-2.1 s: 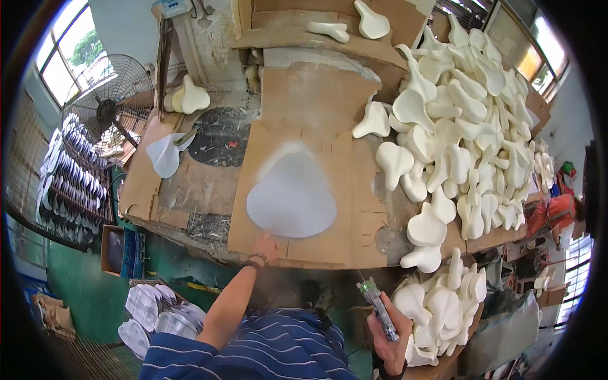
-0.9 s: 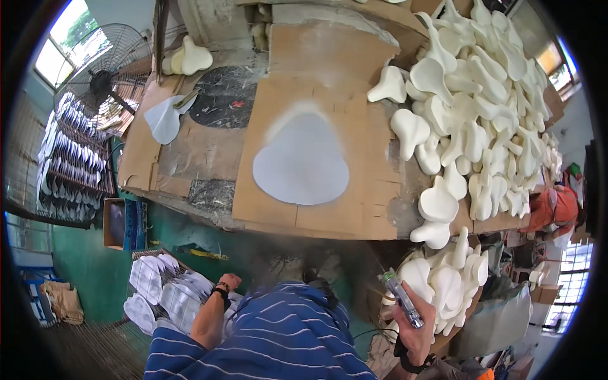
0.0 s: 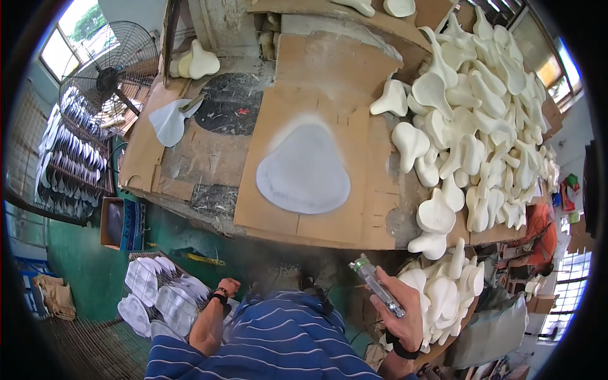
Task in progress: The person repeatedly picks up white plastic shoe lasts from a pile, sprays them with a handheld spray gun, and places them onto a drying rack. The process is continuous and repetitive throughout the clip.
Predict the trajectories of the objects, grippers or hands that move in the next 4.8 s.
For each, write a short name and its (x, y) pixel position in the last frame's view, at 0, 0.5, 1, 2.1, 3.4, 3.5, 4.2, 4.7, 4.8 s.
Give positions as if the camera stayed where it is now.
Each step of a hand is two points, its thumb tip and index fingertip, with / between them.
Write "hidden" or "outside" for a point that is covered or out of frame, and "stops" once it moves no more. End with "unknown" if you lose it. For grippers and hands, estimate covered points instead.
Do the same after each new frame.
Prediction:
metal spray gun: (377, 285) (385, 287) (391, 283) (386, 308) (380, 305) (380, 305) (370, 296) (337, 291) (331, 280)
grey saddle cover sheet: (304, 170) (304, 170) (304, 170) (304, 170) (326, 159) (341, 141) (303, 95) (193, 282) (194, 308)
left hand: (234, 285)/(240, 285) (236, 278)/(242, 277) (238, 281)/(243, 279) (239, 268)/(244, 267) (297, 139)/(299, 136) (311, 115)/(317, 108) (258, 108)/(271, 85) (203, 293)/(194, 267) (206, 312)/(198, 297)
right hand: (375, 299)/(379, 270) (379, 303)/(388, 275) (383, 295)/(395, 270) (381, 317)/(390, 298) (374, 315)/(385, 295) (374, 315)/(386, 296) (364, 301)/(370, 282) (338, 301)/(332, 284) (333, 291)/(324, 277)

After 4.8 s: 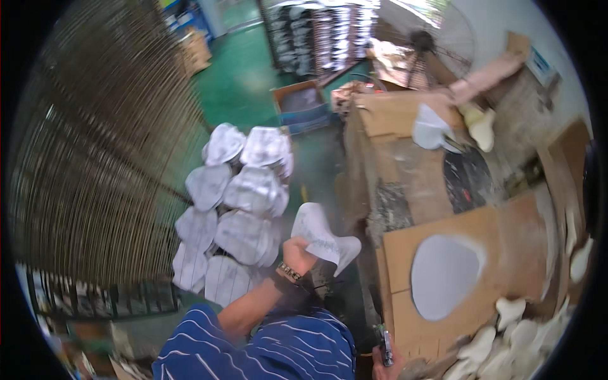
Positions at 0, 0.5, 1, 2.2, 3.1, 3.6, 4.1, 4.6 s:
metal spray gun: (385, 346) (353, 294) (298, 228) outside outside outside outside outside
grey saddle cover sheet: (323, 237) (196, 233) (179, 208) (216, 219) hidden hidden hidden hidden
left hand: (303, 241)/(313, 228) (206, 247)/(207, 243) (189, 236)/(194, 236) (277, 259)/(276, 259) (375, 253)/(380, 248) (422, 279)/(433, 277) (419, 280)/(433, 276) (397, 275)/(408, 271)
right hand: (376, 352)/(384, 340) (344, 305)/(347, 297) (295, 235)/(297, 223) outside outside outside outside outside

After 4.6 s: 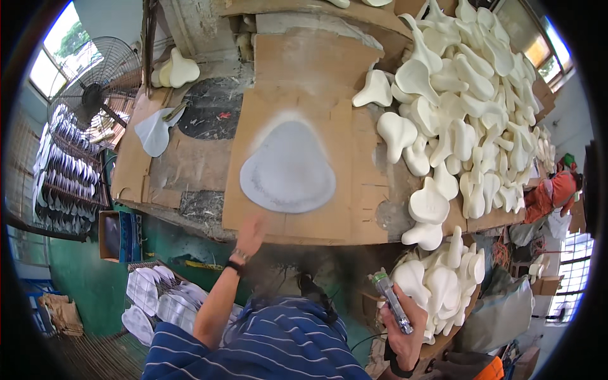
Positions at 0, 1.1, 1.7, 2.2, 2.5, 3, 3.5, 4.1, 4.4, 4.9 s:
metal spray gun: (390, 300) (369, 306) (378, 309) (384, 308) (361, 307) (350, 322) (376, 303) (365, 284) (365, 276) (349, 267)
grey saddle cover sheet: (288, 168) (288, 168) (288, 168) (288, 168) (288, 168) (288, 168) (284, 166) (321, 116) (325, 96) (196, 223)
left hand: (263, 227)/(262, 213) (235, 275)/(236, 270) (234, 283)/(236, 279) (235, 277)/(235, 272) (238, 252)/(239, 247) (253, 199)/(246, 192) (245, 191)/(244, 190) (284, 97)/(294, 85) (273, 88)/(283, 72) (189, 242)/(181, 216)
right hand: (386, 309)/(396, 285) (365, 317)/(374, 292) (370, 319)/(382, 295) (371, 318)/(383, 297) (350, 322)/(363, 300) (349, 331)/(359, 305) (368, 312)/(379, 289) (362, 295)/(369, 272) (363, 288)/(367, 265) (352, 275)/(345, 260)

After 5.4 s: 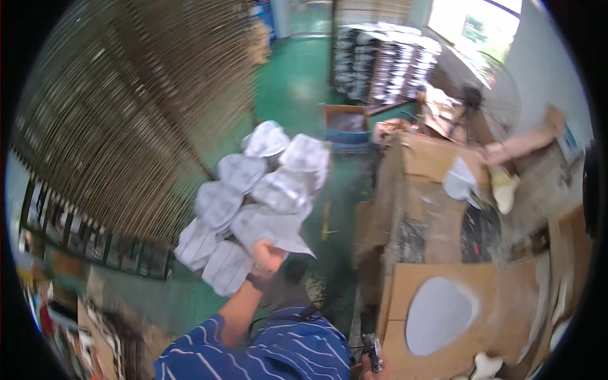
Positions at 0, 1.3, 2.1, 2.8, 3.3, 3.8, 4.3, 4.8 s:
grey saddle cover sheet: (275, 231) (189, 244) hidden hidden hidden hidden hidden hidden
left hand: (273, 239)/(276, 235) (277, 245)/(275, 246) (293, 258)/(296, 262) (318, 260)/(320, 263) (338, 265)/(340, 263) (334, 263)/(336, 261) (330, 262)/(332, 263) (333, 264)/(332, 265)

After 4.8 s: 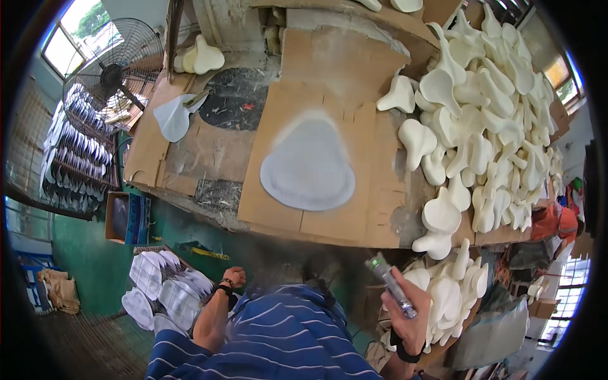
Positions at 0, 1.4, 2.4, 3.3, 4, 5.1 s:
metal spray gun: (390, 284) (399, 297) (394, 317) (382, 284) (315, 279) (243, 299)
grey saddle cover sheet: (308, 167) (308, 167) (305, 164) (276, 83) (211, 336) (251, 361)
left hand: (242, 271)/(243, 272) (249, 262)/(250, 263) (264, 184)/(259, 178) (212, 116)/(217, 87) (222, 343)/(214, 338) (250, 319)/(260, 318)
right hand: (386, 298)/(395, 271) (388, 309)/(402, 287) (386, 324)/(400, 305) (380, 294)/(384, 274) (318, 288)/(306, 277) (245, 306)/(247, 297)

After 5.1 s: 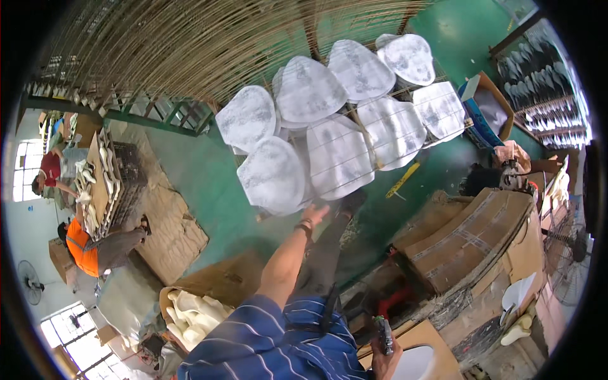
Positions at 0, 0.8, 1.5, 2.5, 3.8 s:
metal spray gun: (384, 335) outside outside outside outside
left hand: (326, 206)/(318, 208) (338, 230)/(335, 228) (397, 287)/(399, 284) (387, 275)/(385, 275) (386, 258)/(385, 261)
right hand: (378, 340)/(381, 333) outside outside outside outside

